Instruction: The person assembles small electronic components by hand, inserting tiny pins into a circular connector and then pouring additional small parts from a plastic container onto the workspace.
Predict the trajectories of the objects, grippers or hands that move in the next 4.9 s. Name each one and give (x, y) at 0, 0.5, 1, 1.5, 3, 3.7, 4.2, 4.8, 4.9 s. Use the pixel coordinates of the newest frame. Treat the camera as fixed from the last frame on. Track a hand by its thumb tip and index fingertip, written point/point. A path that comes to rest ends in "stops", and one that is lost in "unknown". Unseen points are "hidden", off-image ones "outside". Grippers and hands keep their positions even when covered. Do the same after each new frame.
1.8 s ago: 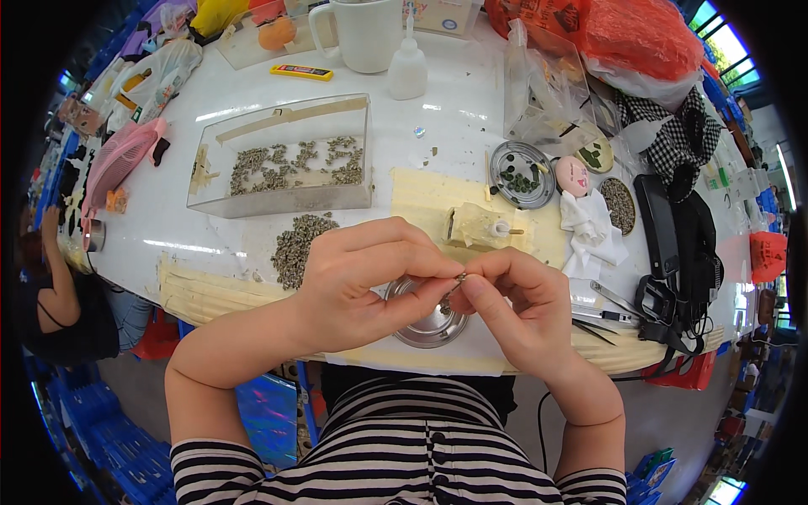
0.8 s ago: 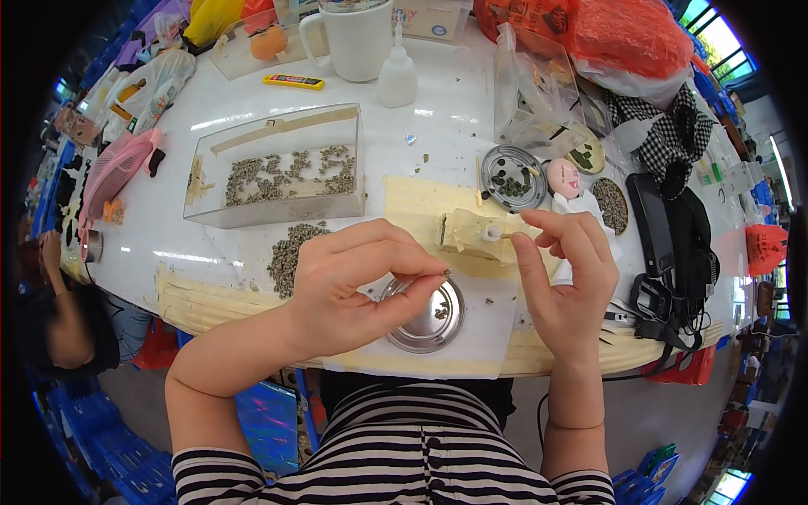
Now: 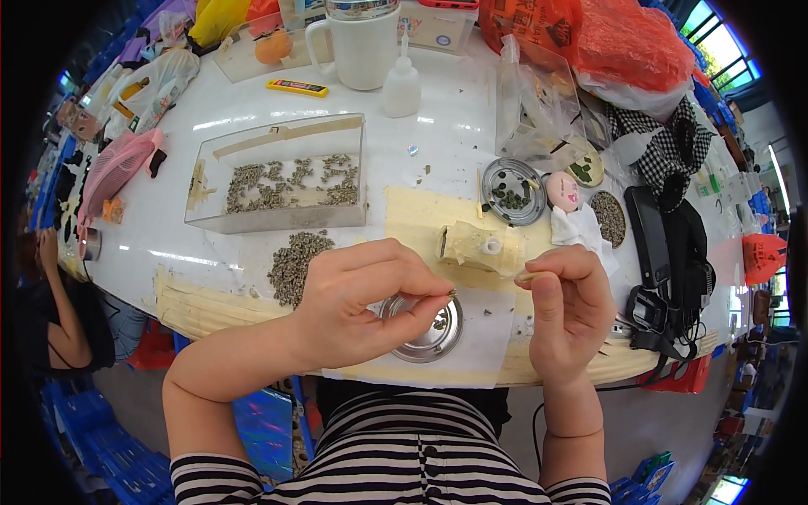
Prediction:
thin wooden applicator stick: (510, 279) (500, 280) (502, 279) (507, 243) stops
right hand: (527, 275)/(529, 269) (513, 279)/(519, 274) (516, 276)/(520, 271) (527, 240)/(534, 232) (454, 322)/(458, 297) (469, 308)/(457, 290) (453, 311)/(462, 294) (468, 300)/(462, 292) (469, 300)/(458, 292)

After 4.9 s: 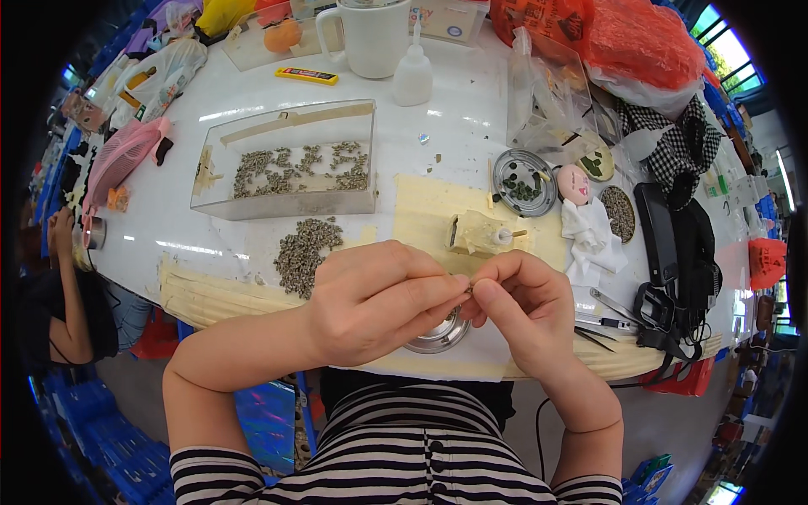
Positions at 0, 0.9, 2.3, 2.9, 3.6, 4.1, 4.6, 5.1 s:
tiny metal component: (470, 289) (453, 270) (459, 277) (466, 284) (460, 277) (463, 285) (456, 276) (467, 291)
left hand: (446, 295)/(463, 281) (433, 274)/(443, 260) (437, 281)/(448, 268) (443, 287)/(457, 273) (440, 283)/(445, 271) (441, 287)/(451, 275) (438, 281)/(446, 268) (442, 291)/(458, 279)
right hand: (478, 291)/(467, 282) (463, 292)/(460, 268) (466, 298)/(468, 274) (468, 299)/(460, 278) (466, 298)/(467, 269) (466, 299)/(459, 274) (462, 308)/(460, 279) (467, 302)/(460, 283)

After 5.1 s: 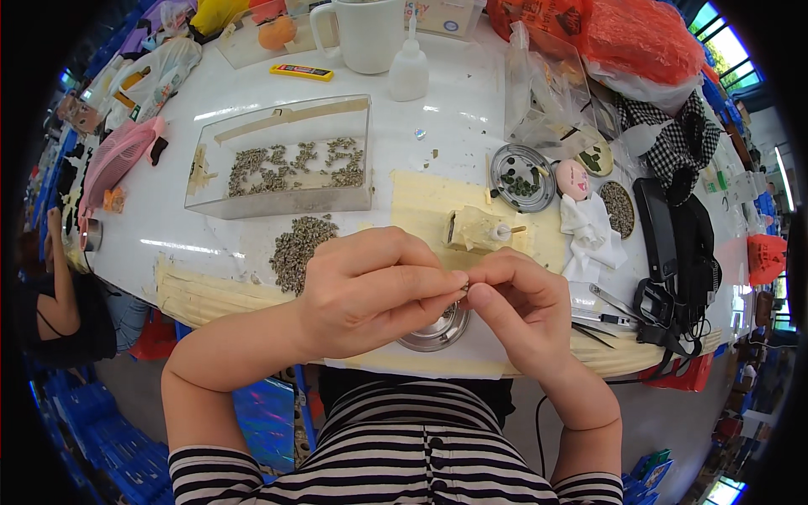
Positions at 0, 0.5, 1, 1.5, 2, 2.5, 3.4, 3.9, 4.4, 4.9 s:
tiny metal component: (466, 288) (457, 271) (463, 287) (465, 289) (457, 273) (466, 288) (462, 279) (466, 291) (461, 276) (465, 287)
left hand: (440, 288)/(457, 276) (436, 279)/(447, 261) (440, 288)/(454, 273) (439, 289)/(457, 275) (437, 280)/(451, 263) (439, 290)/(459, 276) (437, 286)/(453, 272) (440, 291)/(458, 278) (440, 282)/(451, 265) (442, 292)/(457, 274)
right hand: (466, 299)/(458, 280) (469, 294)/(467, 271) (467, 297)/(469, 281) (461, 301)/(459, 279) (466, 301)/(467, 275) (462, 301)/(469, 286) (469, 297)/(474, 280) (462, 299)/(464, 284) (468, 296)/(473, 272) (470, 289)/(472, 284)

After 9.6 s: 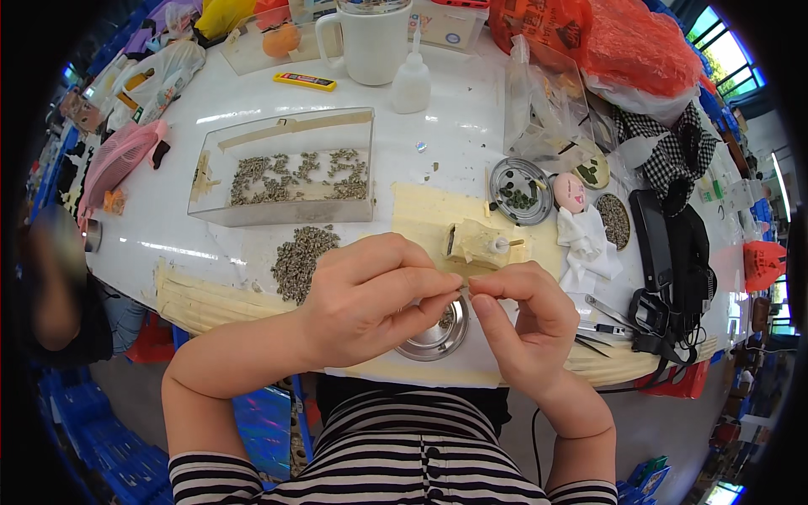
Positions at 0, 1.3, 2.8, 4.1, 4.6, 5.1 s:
left hand: (437, 294)/(454, 279) (440, 297)/(452, 282) (431, 329)/(438, 321) (315, 293)/(314, 278) (323, 282)/(324, 267) (307, 272)/(308, 246)
right hand: (472, 300)/(475, 283) (468, 298)/(468, 283) (472, 300)/(471, 288) (504, 348)/(508, 343) (508, 348)/(509, 343) (506, 323)/(506, 313)

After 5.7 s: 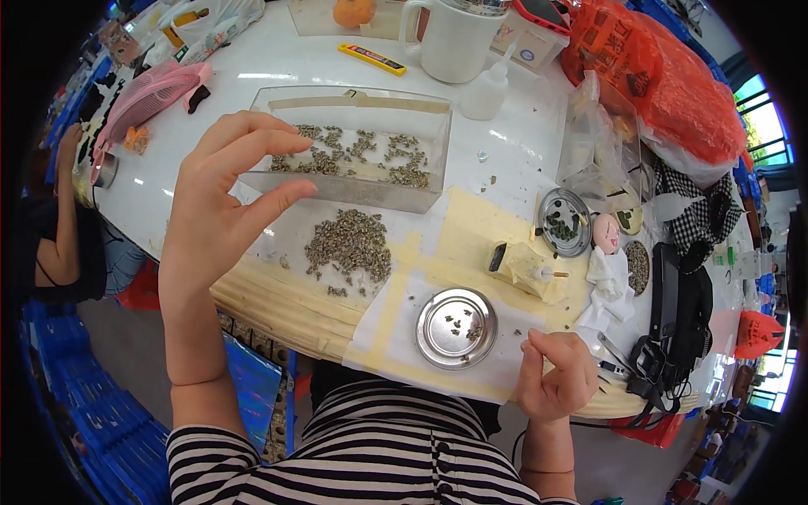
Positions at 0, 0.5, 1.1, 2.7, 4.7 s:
clear plastic box: (347, 145) (347, 145) (346, 149) (329, 150) (296, 122)
batch of small metal parts: (351, 154) (351, 154) (353, 160) (323, 173) (346, 198)
left hand: (300, 191)/(303, 145) (290, 214)/(310, 74) (295, 206)/(261, 80) (298, 230)/(243, 155) (247, 204)/(186, 135)

